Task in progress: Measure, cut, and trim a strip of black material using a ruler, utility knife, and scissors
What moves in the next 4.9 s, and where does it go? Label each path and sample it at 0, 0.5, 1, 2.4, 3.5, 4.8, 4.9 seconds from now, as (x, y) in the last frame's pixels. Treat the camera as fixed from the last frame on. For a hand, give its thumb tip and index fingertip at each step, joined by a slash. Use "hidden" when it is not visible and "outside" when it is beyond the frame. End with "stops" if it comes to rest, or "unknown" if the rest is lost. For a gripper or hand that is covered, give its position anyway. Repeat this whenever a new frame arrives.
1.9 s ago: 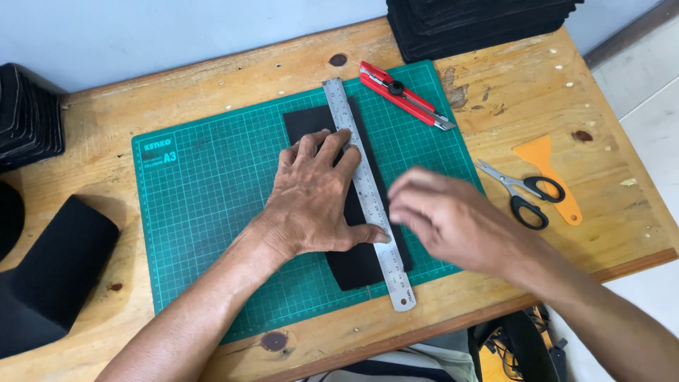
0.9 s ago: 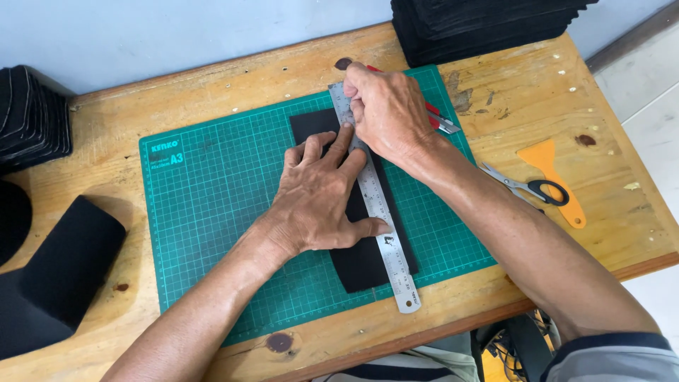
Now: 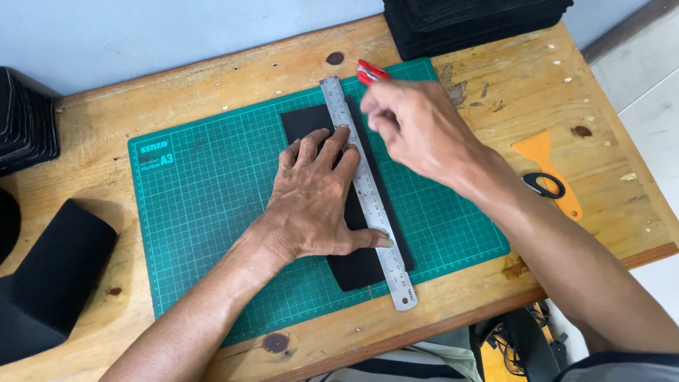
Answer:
red utility knife: (373, 74) (373, 74) (402, 94) (407, 102) (378, 122) (393, 181) (397, 190)
right hand: (380, 115)/(370, 119) (413, 249)/(409, 261) (422, 110)/(420, 109) (376, 103)/(375, 88) (354, 115)/(352, 102) (367, 168)/(369, 157) (370, 176)/(372, 165)

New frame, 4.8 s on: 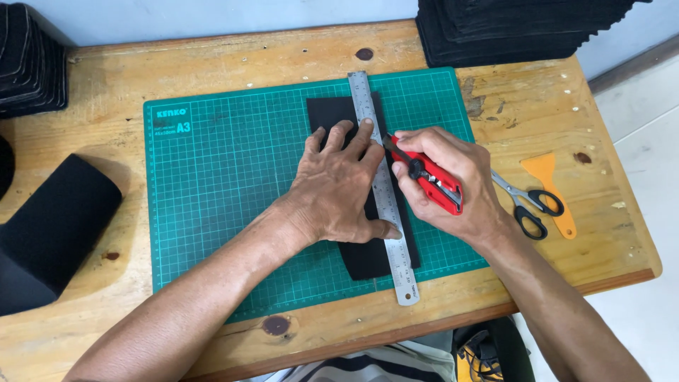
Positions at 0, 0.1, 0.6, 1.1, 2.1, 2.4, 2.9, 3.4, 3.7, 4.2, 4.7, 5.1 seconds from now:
red utility knife: (425, 176) (429, 185) (441, 240) (456, 295) (456, 134) (431, 108) (416, 121) (413, 144) (418, 163) (422, 209) (442, 260) (453, 307)
right hand: (397, 161)/(401, 152) (400, 170)/(403, 159) (411, 219)/(413, 206) (423, 270)/(423, 259) (421, 126)/(426, 96) (395, 104)/(400, 84) (386, 114)/(389, 92) (388, 132)/(386, 114) (392, 149)/(390, 134) (396, 197)/(398, 172) (413, 242)/(414, 221) (422, 287)/(423, 263)

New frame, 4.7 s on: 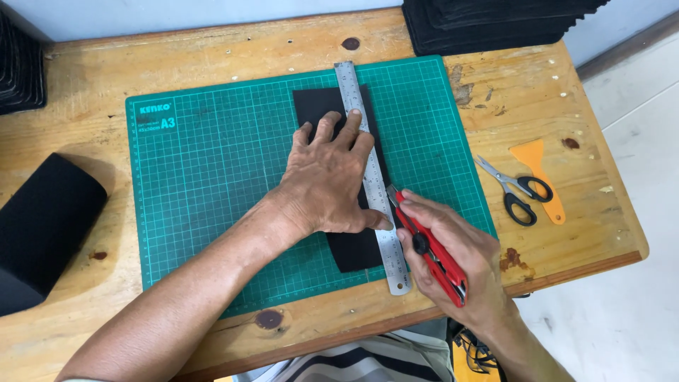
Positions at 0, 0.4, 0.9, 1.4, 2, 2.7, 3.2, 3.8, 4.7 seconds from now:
black rectangular piece of material: (362, 192) (362, 192) (362, 192) (362, 192) (362, 192) (362, 192) (362, 192) (362, 192) (348, 182)
steel ruler: (372, 176) (372, 176) (372, 176) (372, 176) (372, 176) (372, 176) (372, 176) (374, 182) (384, 158)
red utility knife: (430, 247) (441, 293) (515, 306) (423, 101) (428, 112) stops
thin black offcut strip: hidden hidden (388, 181) (388, 181) (391, 186) (392, 190) (459, 267) (571, 310) hidden
left hand: (386, 229)/(367, 144) (386, 229)/(366, 143) (385, 229)/(366, 143) (386, 230)/(365, 142) (388, 226)/(361, 151) (389, 227)/(362, 149) (389, 230)/(367, 140) (391, 227)/(364, 137) (318, 148)/(284, 88)
right hand: (400, 231)/(401, 209) (411, 275)/(412, 251) (473, 284)/(480, 237) (420, 121)/(447, 101) (375, 117)/(380, 113) (378, 99)/(379, 109) (470, 294)/(484, 314) (609, 277)/(603, 265) (373, 220)/(376, 177)

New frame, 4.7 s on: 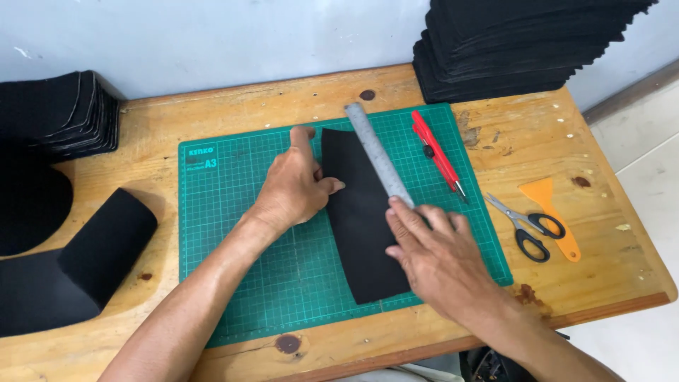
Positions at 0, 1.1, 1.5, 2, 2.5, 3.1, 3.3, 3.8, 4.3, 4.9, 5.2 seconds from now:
black rectangular piece of material: (364, 215) (307, 187) (303, 180) (310, 185) (303, 177) (263, 157) (250, 174) (305, 168) (333, 227) (350, 235) (350, 235)
steel ruler: (398, 194) (418, 188) stops
orange plastic scraper: (550, 213) (550, 213) (550, 213) (550, 213) (548, 203) (523, 175) (516, 174) (515, 152) (482, 129) (346, 218) (334, 198)
left hand: (338, 185)/(310, 133) (276, 152)/(251, 136) (308, 186)/(272, 154) (340, 221)/(297, 156) (330, 221)/(290, 157) (271, 162)/(227, 120) (253, 156)/(227, 121) (262, 227)/(290, 172) (353, 254)/(330, 198) (379, 276)/(331, 224) (374, 280)/(346, 237)
right hand: (388, 251)/(390, 211) (479, 150)/(482, 144) (512, 204)/(520, 190) (504, 193)/(506, 192) (533, 192)/(554, 178) (526, 175)/(539, 153) (521, 177)/(522, 164) (532, 142)/(525, 155) (510, 142)/(505, 123) (390, 242)/(376, 217) (378, 230)/(373, 197)

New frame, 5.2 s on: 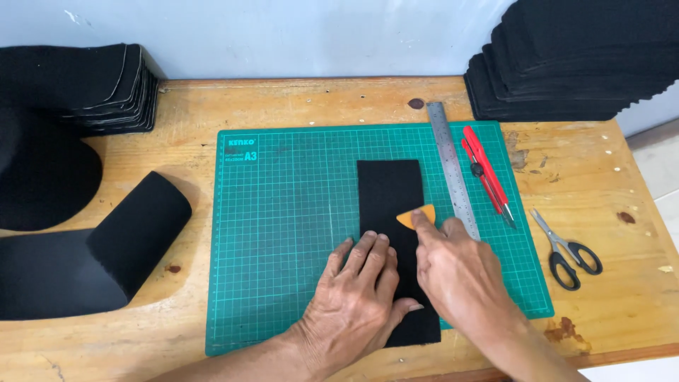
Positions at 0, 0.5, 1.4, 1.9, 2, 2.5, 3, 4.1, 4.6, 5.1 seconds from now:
orange plastic scraper: (419, 220) (402, 162) (376, 162) (390, 242) (384, 215) (375, 214) (351, 170) (377, 146) (412, 228) (392, 156)
left hand: (422, 302)/(393, 253) (411, 308)/(392, 252) (398, 328)/(381, 267) (399, 331)/(373, 279) (400, 328)/(374, 280) (394, 328)/(371, 279) (395, 331)/(373, 282) (379, 327)/(369, 290) (379, 326)/(369, 291) (382, 325)/(370, 298)
right hand: (420, 247)/(416, 212) (417, 167)/(405, 159) (391, 173)/(384, 157) (400, 260)/(389, 234) (396, 232)/(386, 207) (388, 225)/(372, 210) (371, 185)/(356, 176) (401, 142)/(386, 143) (422, 241)/(411, 222) (412, 156)/(399, 153)

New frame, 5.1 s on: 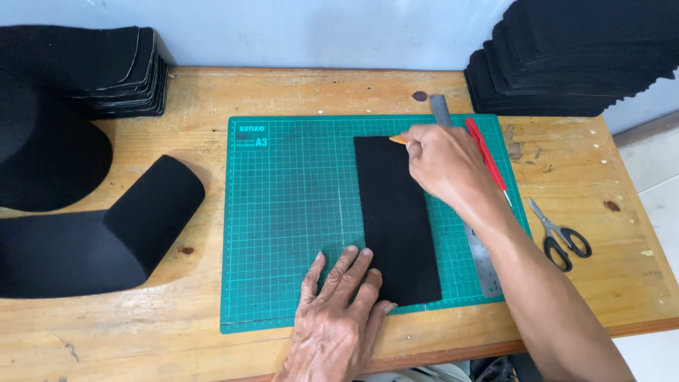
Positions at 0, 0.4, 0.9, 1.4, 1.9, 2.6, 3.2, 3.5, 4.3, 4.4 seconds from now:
black rectangular piece of material: (396, 219) (396, 219) (396, 219) (396, 219) (396, 219) (396, 219) (357, 228) (332, 243) (360, 227) (362, 227)
orange plastic scraper: (401, 139) (412, 230) (394, 199) (364, 165) (385, 236) (366, 114) (432, 191) (434, 223) (420, 233) (410, 231)
left hand: (391, 299)/(379, 274) (389, 299)/(382, 280) (386, 301)/(380, 279) (384, 300)/(379, 282) (382, 301)/(379, 279) (382, 302)/(378, 280) (351, 288)/(344, 267) (371, 284)/(353, 255) (340, 298)/(369, 267) (345, 295)/(368, 269)
right hand: (417, 142)/(404, 140) (423, 250)/(407, 227) (404, 212)/(391, 196) (372, 177)/(363, 163) (399, 255)/(377, 234) (366, 124)/(372, 101) (422, 207)/(439, 181) (426, 239)/(435, 218) (427, 261)/(415, 226) (422, 261)/(406, 228)

